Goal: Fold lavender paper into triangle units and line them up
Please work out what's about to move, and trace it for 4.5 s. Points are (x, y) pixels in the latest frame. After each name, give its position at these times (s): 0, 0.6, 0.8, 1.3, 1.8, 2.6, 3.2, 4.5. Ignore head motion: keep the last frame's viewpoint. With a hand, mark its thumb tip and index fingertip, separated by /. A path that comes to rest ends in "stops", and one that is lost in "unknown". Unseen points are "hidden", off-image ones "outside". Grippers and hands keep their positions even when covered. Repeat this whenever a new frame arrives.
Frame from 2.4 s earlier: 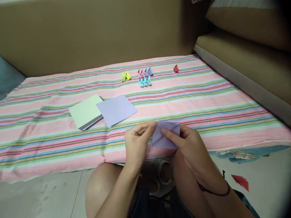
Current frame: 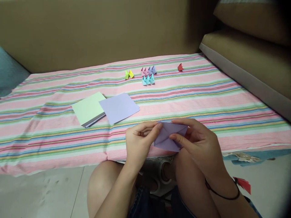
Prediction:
right hand: (170, 134)/(172, 122) (169, 135)/(169, 125) (169, 132)/(167, 125) (171, 129)/(170, 127) (174, 127)/(175, 126) (177, 125)/(176, 120) (175, 125)/(173, 123) (167, 131)/(165, 128)

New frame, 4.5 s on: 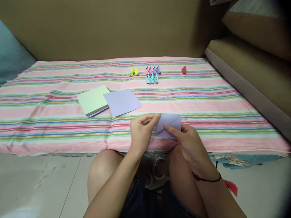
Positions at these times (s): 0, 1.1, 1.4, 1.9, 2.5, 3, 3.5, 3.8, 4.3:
folded lavender paper: (169, 125) (175, 118) (174, 117) (172, 116) (172, 115) (170, 114) (171, 116) (170, 116) (166, 130)
left hand: (160, 115)/(161, 116) (163, 110)/(164, 110) (162, 109)/(164, 110) (160, 108)/(162, 108) (159, 107)/(161, 108) (158, 107)/(158, 107) (158, 108)/(160, 109) (158, 108)/(160, 109) (167, 114)/(165, 117)
right hand: (165, 125)/(164, 123) (166, 123)/(167, 120) (163, 124)/(163, 123) (162, 125)/(161, 125) (162, 125)/(159, 126) (159, 130)/(158, 129) (159, 128)/(158, 129) (158, 129)/(155, 128) (172, 125)/(172, 118)

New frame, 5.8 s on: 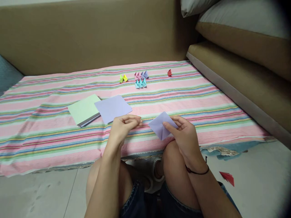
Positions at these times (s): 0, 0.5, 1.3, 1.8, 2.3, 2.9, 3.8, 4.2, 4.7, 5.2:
folded lavender paper: (163, 125) (155, 131) (151, 126) (156, 118) (149, 128) (152, 131) (163, 127) (166, 131) (165, 131) (165, 133)
left hand: (142, 119)/(141, 119) (155, 129)/(152, 124) (149, 123)/(146, 119) (155, 118)/(158, 122) (149, 121)/(148, 129) (152, 122)/(157, 121) (161, 127)/(163, 114) (162, 125)/(169, 119) (161, 125)/(168, 120) (162, 125)/(166, 125)
right hand: (163, 122)/(166, 119) (158, 130)/(160, 119) (162, 126)/(161, 123) (158, 129)/(150, 122) (159, 133)/(150, 130) (159, 136)/(155, 132) (167, 125)/(168, 126) (168, 125)/(169, 126) (167, 126)/(170, 120) (166, 126)/(169, 121)

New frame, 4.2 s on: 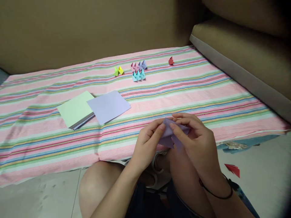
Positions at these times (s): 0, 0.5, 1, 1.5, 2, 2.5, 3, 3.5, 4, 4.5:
folded lavender paper: (171, 132) (171, 133) (170, 136) (169, 136) (164, 131) (164, 132) stops
left hand: (166, 125)/(174, 117) (165, 125)/(174, 118) (166, 126)/(171, 125) (165, 124)/(168, 131) (157, 120)/(163, 120) (156, 119)/(162, 121) (154, 118)/(158, 118) (155, 119)/(160, 120) (154, 118)/(160, 117) (157, 120)/(163, 120)
right hand: (173, 124)/(175, 126) (172, 126)/(176, 119) (171, 126)/(174, 120) (171, 126)/(173, 120) (167, 126)/(170, 121) (171, 124)/(169, 122) (174, 123)/(170, 122) (169, 125)/(169, 123) (168, 125)/(164, 121) (163, 128)/(163, 131)

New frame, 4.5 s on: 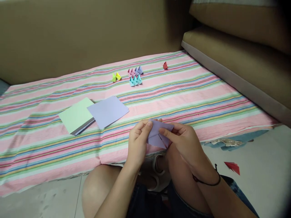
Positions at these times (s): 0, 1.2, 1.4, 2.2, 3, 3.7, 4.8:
folded lavender paper: (159, 134) (163, 133) (162, 134) (161, 120) (161, 119) (157, 118) (164, 115)
left hand: (152, 122)/(158, 121) (153, 124)/(155, 129) (153, 125)/(155, 130) (150, 120)/(153, 124) (149, 117)/(153, 123) (145, 116)/(148, 124) (160, 127)/(158, 130)
right hand: (158, 129)/(159, 132) (166, 121)/(164, 130) (167, 122)/(166, 123) (157, 121)/(156, 122) (155, 128)/(155, 126) (151, 132)/(150, 131) (170, 119)/(168, 118)

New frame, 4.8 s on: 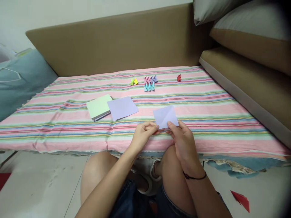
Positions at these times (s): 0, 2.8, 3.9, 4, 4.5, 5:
folded lavender paper: (165, 117) (176, 154) (163, 106) (162, 105) (160, 106) (159, 119)
left hand: (160, 126)/(158, 129) (71, 193)/(76, 190) (155, 104)/(154, 103) (155, 102)/(153, 101) (160, 105)/(157, 105) (159, 119)/(156, 117)
right hand: (169, 121)/(169, 121) (181, 162)/(177, 161) (163, 105)/(163, 108) (164, 104)/(163, 106) (166, 107)/(166, 109) (161, 122)/(160, 121)

